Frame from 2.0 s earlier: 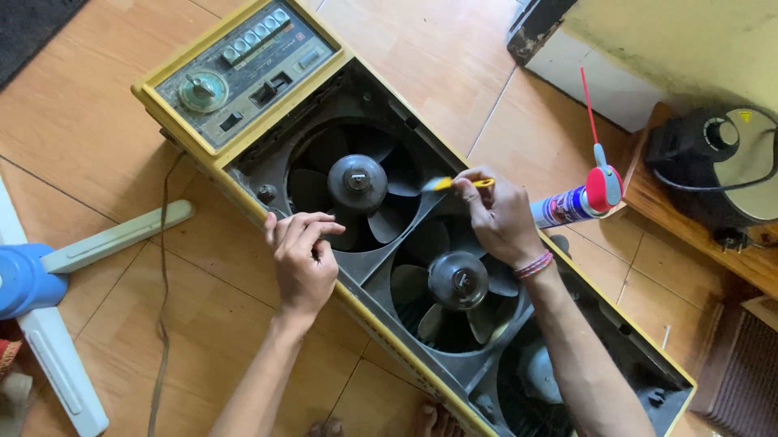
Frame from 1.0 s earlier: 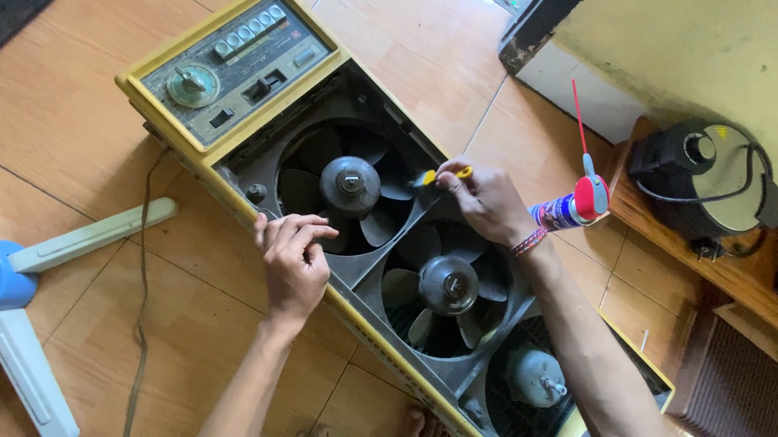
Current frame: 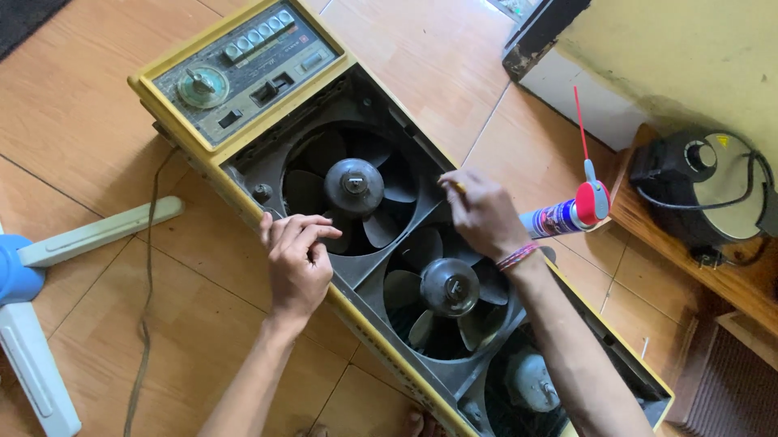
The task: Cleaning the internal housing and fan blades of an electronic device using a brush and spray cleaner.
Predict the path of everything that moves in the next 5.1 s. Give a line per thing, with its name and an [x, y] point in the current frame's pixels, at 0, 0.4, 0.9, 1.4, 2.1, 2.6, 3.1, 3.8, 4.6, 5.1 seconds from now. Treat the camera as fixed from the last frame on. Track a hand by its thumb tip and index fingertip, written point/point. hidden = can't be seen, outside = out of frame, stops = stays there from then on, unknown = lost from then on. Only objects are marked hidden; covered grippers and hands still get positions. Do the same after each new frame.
small yellow brush: [456, 187] [433, 184] [418, 182] [412, 175] [404, 149] [397, 132] [388, 127] [367, 116] [302, 177] [288, 170]
left hand: [319, 237]/[343, 236] [318, 237]/[343, 238] [317, 238]/[342, 238] [317, 237]/[340, 237] [320, 235]/[343, 237] [322, 236]/[345, 239] [317, 246]/[337, 243] [335, 244]/[354, 246] [334, 237]/[351, 236] [312, 238]/[279, 215]
right hand: [446, 186]/[436, 180] [437, 186]/[422, 182] [421, 187]/[408, 179] [414, 180]/[400, 172] [405, 160]/[392, 145] [401, 141]/[387, 128] [387, 131]/[380, 122] [367, 126]/[359, 113] [304, 187]/[295, 183] [281, 170]/[282, 179]

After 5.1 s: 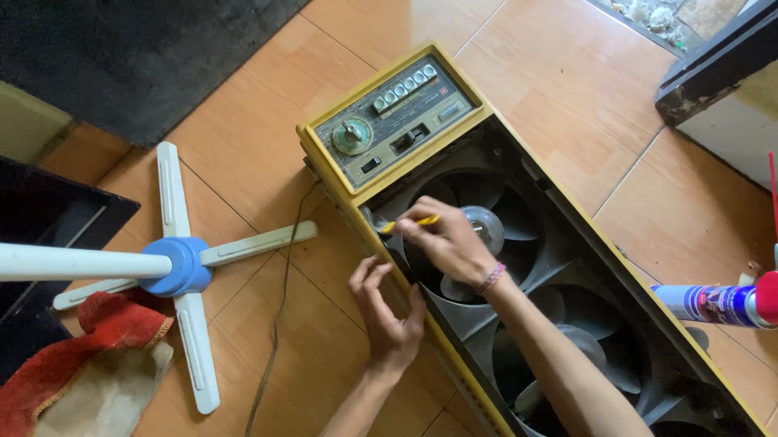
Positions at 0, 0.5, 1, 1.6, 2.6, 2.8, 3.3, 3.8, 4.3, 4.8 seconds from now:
small yellow brush: [405, 225] [426, 218] [423, 229] [424, 229] [438, 208] [459, 222] [492, 278] [497, 302] [508, 334] [537, 330]
left hand: [418, 288]/[391, 264] [419, 293]/[384, 261] stops
right hand: [399, 225]/[398, 232] [429, 211]/[417, 222] [422, 225]/[410, 227] [423, 230]/[414, 227] [433, 208]/[424, 205] [461, 224]/[449, 219] [492, 270]/[483, 276] [496, 295]/[493, 306] [505, 329]/[495, 341] [539, 332]/[526, 329]

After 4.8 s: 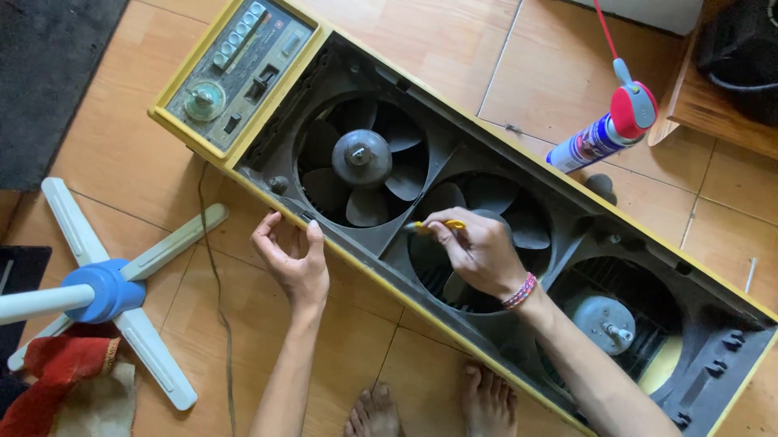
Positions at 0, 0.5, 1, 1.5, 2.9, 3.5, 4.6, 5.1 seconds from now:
small yellow brush: [434, 226] [468, 206] [483, 185] [502, 184] [554, 224] [578, 238] [567, 228] [596, 241]
left hand: [319, 222]/[281, 217] [363, 233]/[364, 218] [394, 239]/[407, 222] [394, 241]/[407, 224] [394, 241]/[407, 234] [395, 241]/[408, 234] [398, 243]/[408, 234] [393, 247]/[404, 233]
right hand: [435, 227]/[425, 229] [467, 211]/[457, 205] [484, 187]/[470, 178] [499, 193]/[486, 177] [545, 221]/[537, 212] [570, 232]/[561, 226] [561, 223]/[559, 223] [603, 233]/[590, 236]

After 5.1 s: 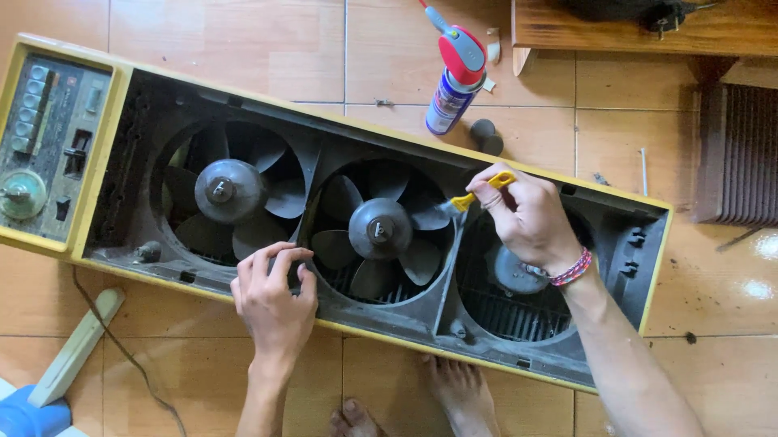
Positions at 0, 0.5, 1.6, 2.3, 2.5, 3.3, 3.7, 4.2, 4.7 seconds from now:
small yellow brush: [477, 194] [466, 216] [540, 228] [594, 273] [545, 270] [557, 283] [557, 273] [502, 259] [428, 257]
left hand: [302, 271]/[306, 254] [302, 272]/[306, 254] [317, 266]/[318, 250] [473, 283]/[486, 270] [465, 273]/[481, 262] [466, 269]/[478, 263] [470, 272]/[482, 265] [477, 292]/[472, 280] [432, 283]/[437, 275]
right hand: [478, 185]/[472, 191] [466, 208]/[459, 215] [553, 222]/[537, 223] [590, 255]/[565, 269] [521, 279]/[523, 261] [518, 283]/[528, 286] [514, 270]/[534, 285] [494, 240]/[455, 236] [464, 186]/[480, 145]

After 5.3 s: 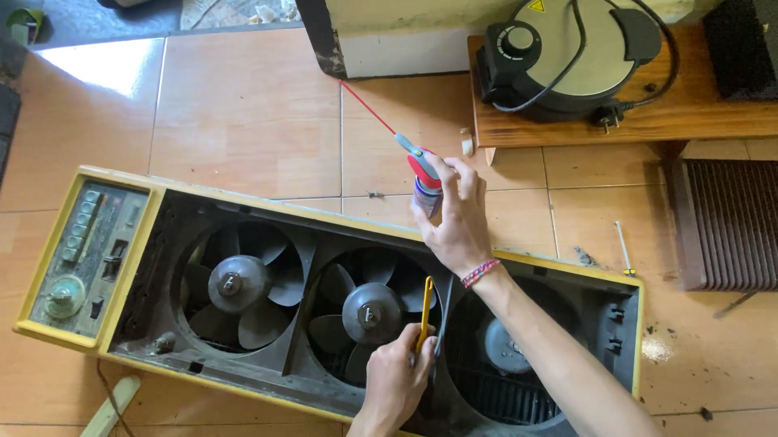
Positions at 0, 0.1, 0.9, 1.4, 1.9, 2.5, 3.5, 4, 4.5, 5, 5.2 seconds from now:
small yellow brush: [424, 322] [422, 319] [435, 292] [435, 285] stops
blue spray can with red cap and straw: [428, 187] [427, 186] [438, 177] [596, 291] outside outside outside outside stops
left hand: [429, 345]/[427, 336] [428, 341]/[424, 330] [432, 313]/[420, 287] [453, 333]/[455, 318] [486, 360]/[487, 353] [526, 375]/[534, 359] [522, 371]/[526, 361] stops
right hand: [415, 204]/[427, 153] [414, 203]/[428, 150] [422, 189]/[444, 150] [569, 302]/[664, 281] outside outside outside outside stops

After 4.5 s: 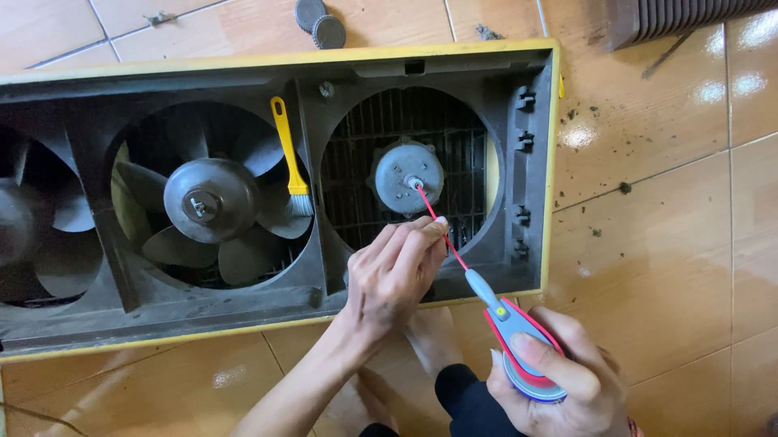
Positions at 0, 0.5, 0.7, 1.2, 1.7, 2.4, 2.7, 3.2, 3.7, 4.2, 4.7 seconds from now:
blue spray can with red cap and straw: [529, 359] [529, 361] [530, 361] [531, 362] [527, 360] [513, 347] [516, 348] [526, 363] stops
right hand: [494, 354]/[531, 340] [493, 360]/[531, 344] [492, 358]/[529, 344] [494, 361]/[531, 346] [493, 360]/[521, 338] [486, 346]/[508, 326] [486, 347]/[509, 328] [491, 355]/[530, 348] stops

